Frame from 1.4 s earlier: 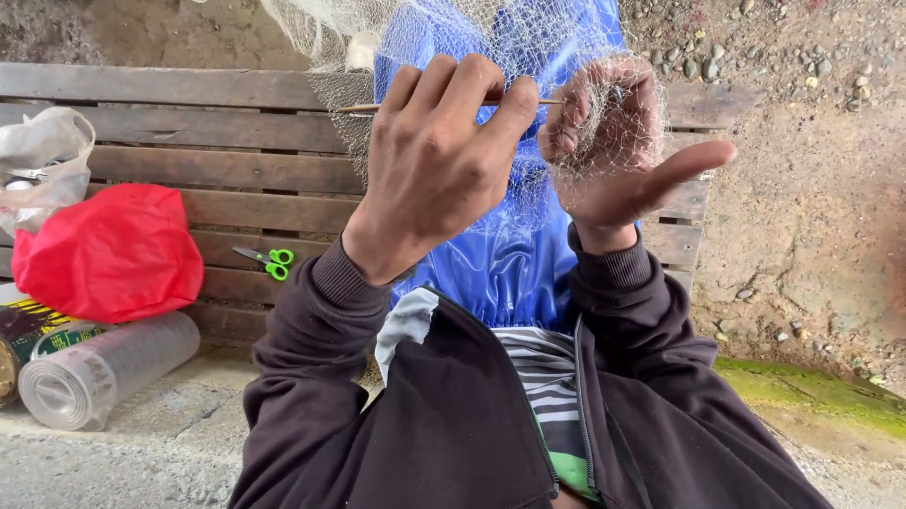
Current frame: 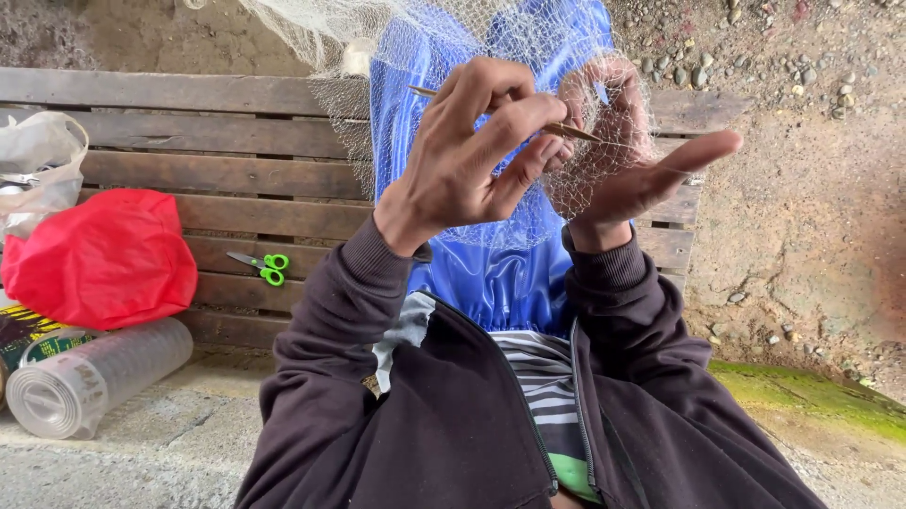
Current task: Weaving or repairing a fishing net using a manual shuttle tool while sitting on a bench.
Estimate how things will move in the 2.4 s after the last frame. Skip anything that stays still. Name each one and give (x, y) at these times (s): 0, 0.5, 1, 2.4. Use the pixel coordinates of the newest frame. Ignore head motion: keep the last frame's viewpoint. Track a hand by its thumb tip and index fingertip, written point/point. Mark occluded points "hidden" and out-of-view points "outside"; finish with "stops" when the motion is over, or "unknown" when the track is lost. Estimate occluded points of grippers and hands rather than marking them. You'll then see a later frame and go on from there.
thin wooden netting shuttle: (507, 115) (495, 105) (514, 104) (440, 141)
white mesh fishing net: (510, 51) (527, 58) (526, 46) (519, 68)
left hand: (552, 136)/(553, 114) (554, 115)/(544, 109) (571, 141)/(575, 95) (495, 128)/(512, 135)
right hand: (683, 158)/(729, 143) (743, 156)/(679, 107) (672, 130)/(743, 148) (644, 171)/(610, 75)

